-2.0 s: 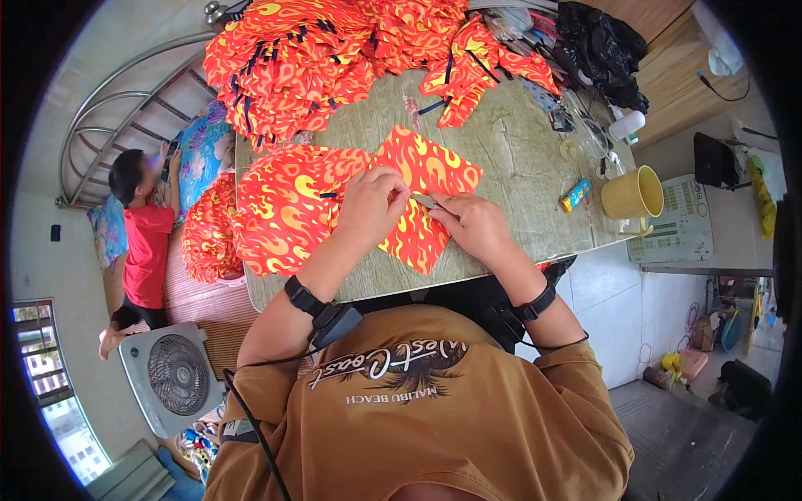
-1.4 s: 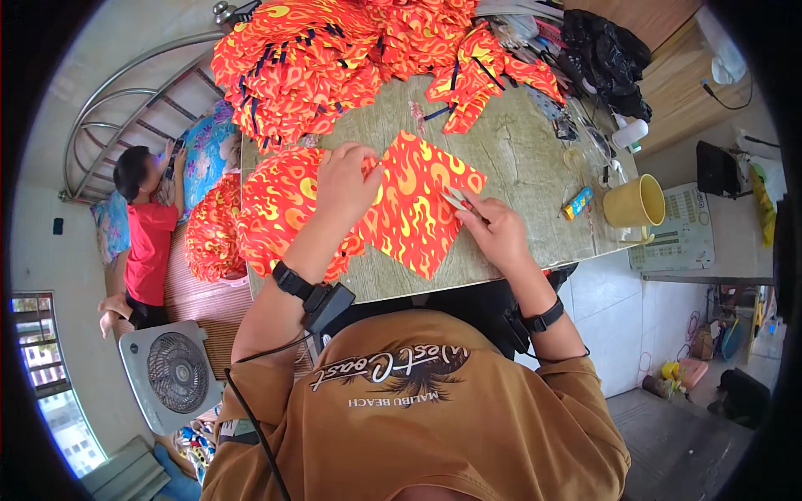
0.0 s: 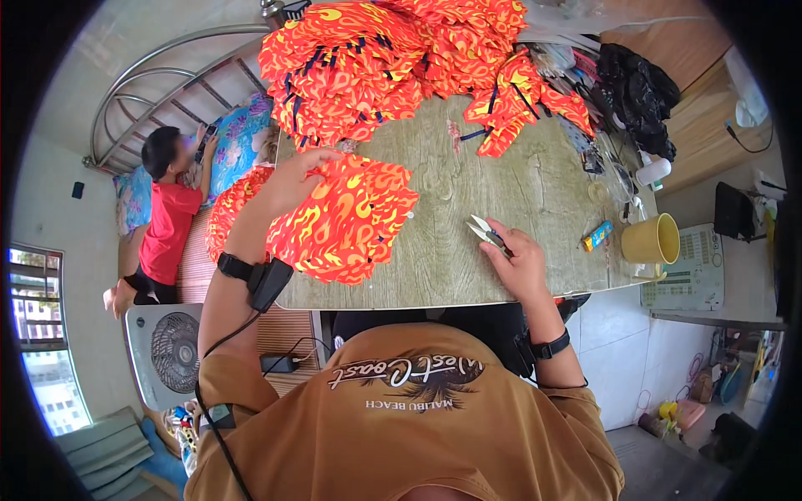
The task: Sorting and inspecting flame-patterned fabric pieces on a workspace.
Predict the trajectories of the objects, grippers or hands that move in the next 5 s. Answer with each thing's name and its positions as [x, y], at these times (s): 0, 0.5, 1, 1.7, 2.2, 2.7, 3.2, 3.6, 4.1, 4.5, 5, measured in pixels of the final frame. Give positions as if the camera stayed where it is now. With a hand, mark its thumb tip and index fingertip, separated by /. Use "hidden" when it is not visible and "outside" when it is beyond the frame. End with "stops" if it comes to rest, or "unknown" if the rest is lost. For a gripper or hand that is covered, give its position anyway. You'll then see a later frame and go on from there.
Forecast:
thread snips: [489, 234] [489, 236] [487, 234] [523, 224] [520, 225] [512, 214] [509, 152] [491, 137] [498, 153] [490, 176] [538, 152]
flame-patterned fabric piece: [568, 108] [568, 108] [568, 108] [568, 108] [568, 108] [568, 108] [568, 108] [568, 108] [568, 108] [568, 108] [560, 122]
flame-patterned fabric piece: [518, 91] [518, 91] [518, 91] [518, 91] [518, 91] [518, 91] [518, 91] [518, 91] [513, 104] [484, 134] [488, 135]
flame-patterned fabric piece: [496, 140] [496, 140] [496, 140] [496, 140] [496, 140] [496, 140] [496, 140] [489, 127] [491, 136] [458, 190] [456, 184]
flame-patterned fabric piece: [484, 108] [484, 108] [484, 108] [484, 108] [484, 108] [484, 108] [484, 108] [484, 108] [485, 122] [445, 157] [441, 152]
left hand: [322, 181]/[337, 159] [361, 199]/[364, 169] [423, 212]/[409, 173] [483, 300]/[508, 256] [466, 296]/[474, 292] [450, 225]/[456, 200] [458, 234]/[460, 196] [459, 235]/[461, 198] [458, 237]/[462, 200] [453, 234]/[447, 193] [453, 237]/[458, 191]
right hand: [483, 247]/[489, 220] [483, 247]/[488, 222] [482, 248]/[486, 221] [511, 233]/[523, 209] [511, 232]/[521, 209] [505, 220]/[509, 200] [500, 154]/[510, 145] [486, 145]/[497, 125] [499, 163]/[500, 141] [477, 178]/[480, 162] [544, 166]/[547, 147]

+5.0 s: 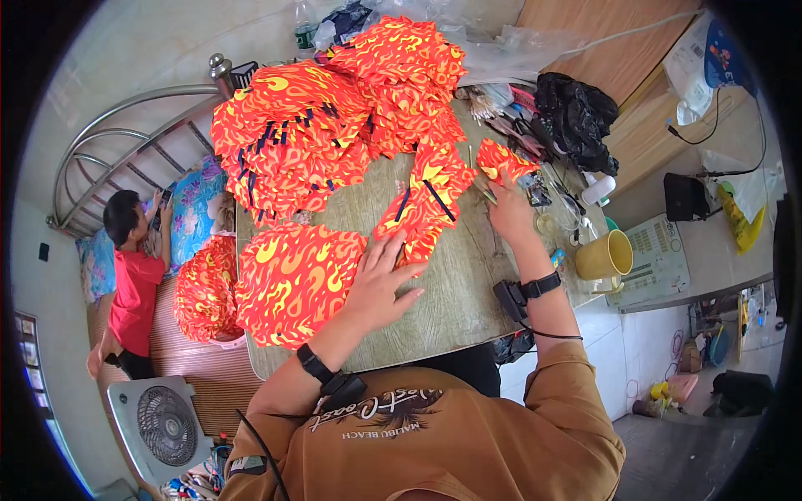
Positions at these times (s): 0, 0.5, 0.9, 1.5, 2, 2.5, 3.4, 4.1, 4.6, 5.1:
thread snips: [485, 193] [500, 231] [491, 193] [474, 160] [483, 174] [480, 279] [502, 258] [513, 245] [508, 264] [483, 293]
flame-patterned fabric piece: [504, 162] [478, 214] [464, 256] [464, 256] [464, 256] [464, 257] [460, 260] [443, 264] [449, 273] [416, 266]
thin pale stick: [470, 154] [470, 154] [470, 154] [475, 145] [467, 130] stops
right hand: [492, 206]/[493, 186] [492, 231]/[486, 211] [482, 192]/[482, 186] [472, 165]/[478, 155] [477, 174]/[481, 170] [474, 292]/[479, 274] [489, 260]/[496, 250] [500, 247]/[499, 241] [495, 264]/[495, 255] [474, 296]/[467, 284]

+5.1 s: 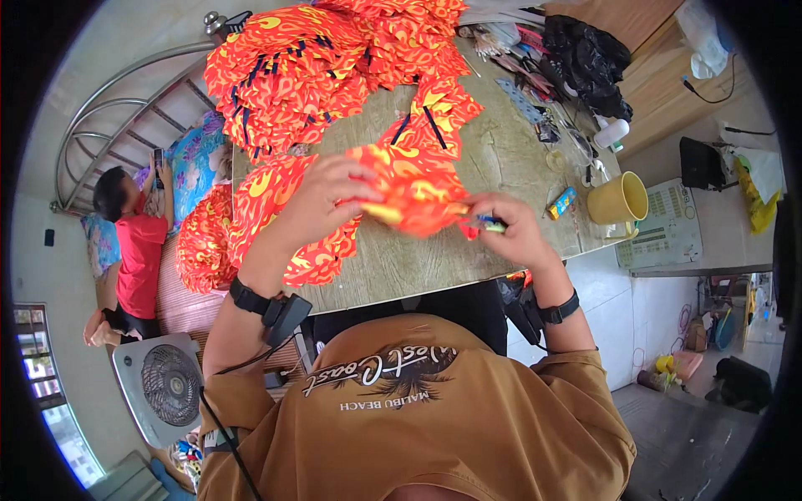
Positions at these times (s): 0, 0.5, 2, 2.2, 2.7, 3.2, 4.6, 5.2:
thread snips: [487, 223] [446, 218] [450, 222] [441, 223] [431, 222] [431, 221] [430, 222] [460, 218]
flame-patterned fabric piece: [414, 190] [410, 223] stops
left hand: [361, 197]/[369, 184] [404, 228]/[406, 212] [407, 214]/[404, 208] [403, 209]/[399, 204] [406, 211]/[401, 206] [405, 210]/[400, 205] [406, 211]/[401, 206] [393, 189]/[387, 184]
right hand: [478, 226]/[470, 213] [441, 233]/[443, 210] [441, 234]/[443, 210] [434, 234]/[435, 210] [426, 234]/[426, 212] [427, 233]/[425, 211] [426, 233]/[424, 212] [453, 225]/[454, 205]

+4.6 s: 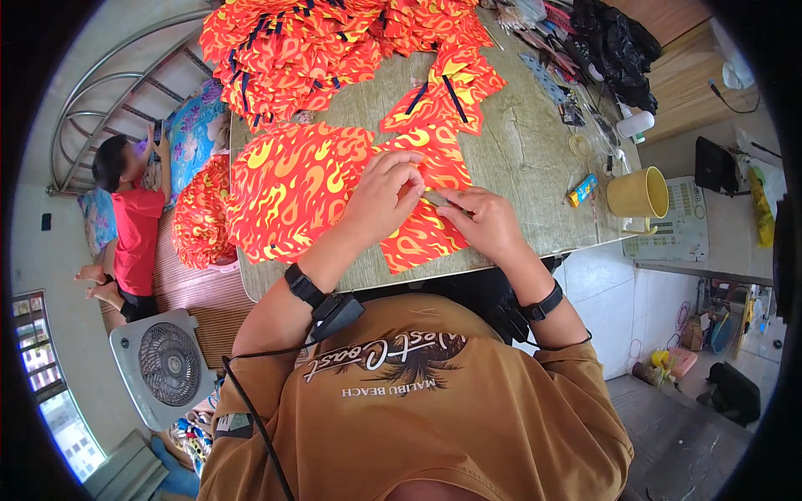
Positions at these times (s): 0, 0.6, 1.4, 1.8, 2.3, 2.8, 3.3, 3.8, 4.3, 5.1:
thread snips: [445, 202] [477, 199] [477, 205] [474, 204] [473, 205] [471, 207] [477, 203] [508, 193] [509, 196] [497, 186]
flame-patterned fabric piece: [424, 205] [430, 204] [401, 205] [301, 193] [305, 184] stops
flame-patterned fabric piece: [457, 91] [457, 91] [457, 91] [457, 91] [457, 91] [457, 90] [436, 108] [464, 169] [436, 172] [443, 206]
left hand: [419, 188]/[414, 182] [406, 163]/[400, 158] [389, 147]/[376, 140] [247, 190]/[239, 178] [315, 144]/[315, 134] [436, 112]/[432, 98] [434, 55]/[434, 50] [445, 121]/[443, 126] [419, 118]/[424, 135] [443, 174]/[446, 174]
right hand: [440, 213]/[439, 190] [469, 206]/[471, 184] [470, 215]/[473, 190] [468, 216]/[471, 190] [466, 216]/[468, 190] [464, 218]/[466, 194] [467, 215]/[469, 190] [477, 193]/[508, 163] [493, 197]/[500, 177] [473, 183]/[477, 175]

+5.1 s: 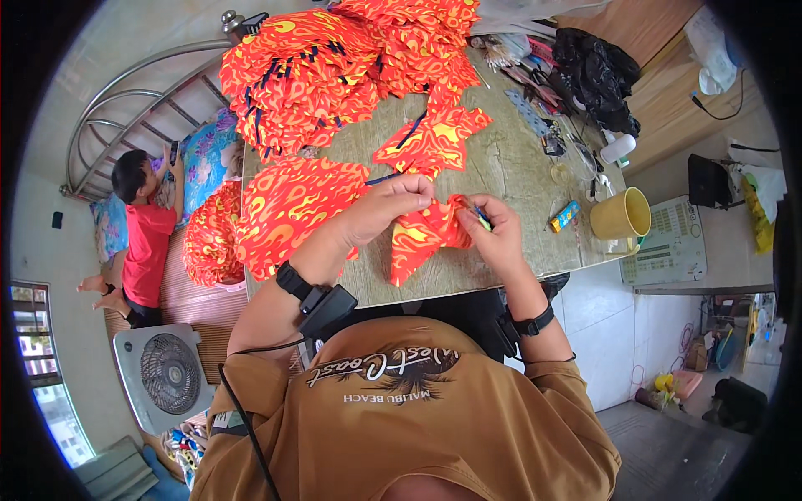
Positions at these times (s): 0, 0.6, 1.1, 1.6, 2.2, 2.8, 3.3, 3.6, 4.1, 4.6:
thread snips: [479, 215] [511, 217] [513, 214] [482, 231] [481, 233] [482, 233] [481, 234] [481, 233] [456, 230] [455, 233]
flame-patterned fabric piece: [426, 233] [443, 214] [445, 233] stops
left hand: [428, 205]/[431, 205] [404, 193]/[410, 187] [404, 204]/[406, 201] [442, 231]/[441, 222] [436, 225]/[433, 218] [434, 221]/[430, 213] stops
right hand: [456, 213]/[461, 206] [490, 215]/[498, 217] [494, 217]/[501, 211] [474, 241]/[482, 221] [470, 243]/[477, 223] [470, 242]/[477, 223] [470, 242]/[478, 223] [472, 242]/[479, 221] [455, 242]/[459, 225] [452, 242]/[457, 230]

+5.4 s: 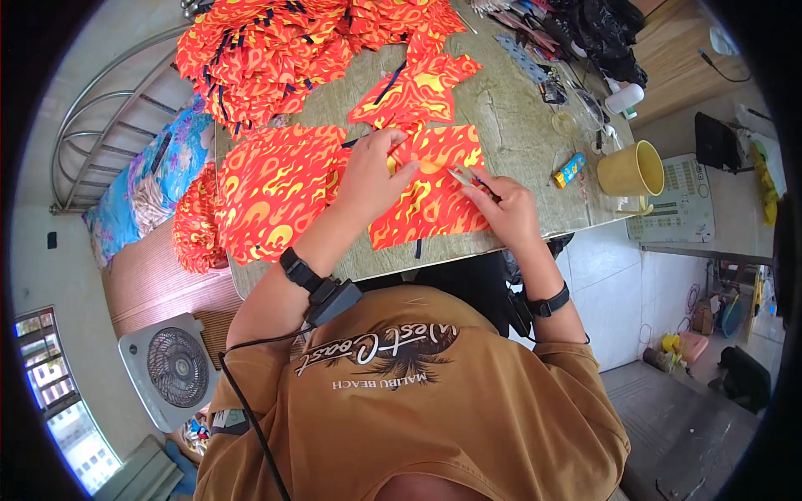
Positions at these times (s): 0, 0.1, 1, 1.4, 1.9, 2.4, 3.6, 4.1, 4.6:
thread snips: [474, 183] [472, 185] [474, 189] [476, 192] [472, 193] [469, 194] [462, 163] [551, 149] [495, 199]
flame-patterned fabric piece: [429, 189] [430, 188] [309, 203] [281, 196] [281, 190] [259, 182] stops
flame-patterned fabric piece: [403, 127] [403, 127] [403, 127] [403, 127] [403, 127] [385, 138] [400, 170] [441, 120] [419, 188]
left hand: [413, 161]/[402, 147] [417, 159]/[403, 142] [303, 144]/[316, 146] [259, 169]/[250, 158] [248, 158]/[244, 148] [364, 103]/[349, 97] [393, 131]/[397, 130] [394, 108]/[386, 91] [385, 206]/[386, 194]
right hand: [466, 192]/[471, 171] [465, 195]/[470, 173] [466, 202]/[471, 175] [466, 203]/[472, 178] [463, 204]/[468, 181] [459, 206]/[466, 181] [437, 176]/[448, 143] [519, 144]/[522, 131] [483, 214]/[484, 184]

